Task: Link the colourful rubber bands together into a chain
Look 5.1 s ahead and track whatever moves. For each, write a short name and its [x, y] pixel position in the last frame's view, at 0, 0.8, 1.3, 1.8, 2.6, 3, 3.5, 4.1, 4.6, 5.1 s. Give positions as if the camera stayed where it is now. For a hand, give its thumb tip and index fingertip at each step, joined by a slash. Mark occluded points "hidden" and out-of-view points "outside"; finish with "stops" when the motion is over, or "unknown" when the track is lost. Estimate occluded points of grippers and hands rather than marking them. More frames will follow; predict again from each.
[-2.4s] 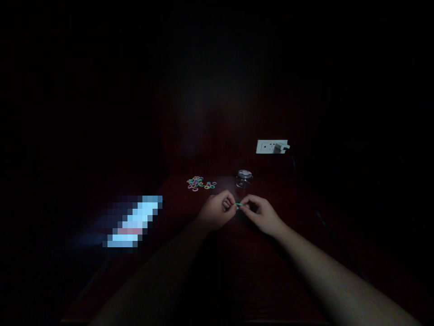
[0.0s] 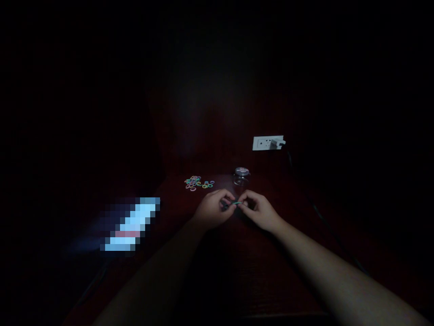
green rubber band: [236, 204] [223, 193] [215, 196] [212, 204] [208, 207] stops
left hand: [234, 206]/[235, 202] [220, 195]/[219, 195] [214, 198]/[212, 199] [211, 207]/[211, 206] [210, 207]/[211, 207] [202, 207]/[205, 206] [204, 206]/[207, 205] [206, 207]/[207, 207] [206, 208]/[207, 207] [200, 201]/[201, 199]
right hand: [240, 206]/[239, 206] [246, 196]/[243, 198] [267, 183]/[266, 181] [262, 186]/[260, 185] [251, 194]/[251, 193] [249, 196]/[249, 195] [248, 197]/[247, 195] [246, 198]/[245, 196] [244, 198]/[244, 198] [237, 207]/[237, 208]

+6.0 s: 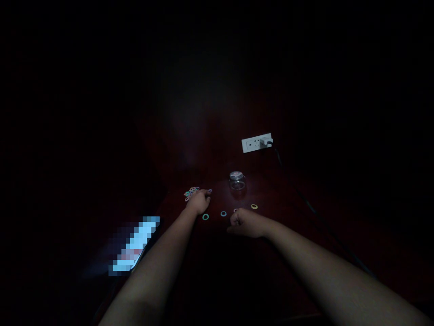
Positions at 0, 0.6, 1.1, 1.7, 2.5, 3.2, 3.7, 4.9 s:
purple rubber band: [210, 190] [217, 195] [225, 200] [233, 205] [233, 206] [231, 206] [232, 209] [235, 205]
left hand: [210, 198]/[211, 195] [211, 188]/[213, 188] [225, 203]/[224, 199] [233, 209]/[232, 204] [233, 210]/[232, 209] [230, 210]/[228, 208] [230, 211]/[229, 210] [232, 209]/[234, 208]
right hand: [228, 232]/[239, 233] [228, 233]/[238, 234] [242, 192]/[241, 197] [232, 208]/[235, 207] [234, 207]/[236, 206] [231, 206]/[235, 209] [229, 212]/[234, 210] [233, 208]/[237, 209]

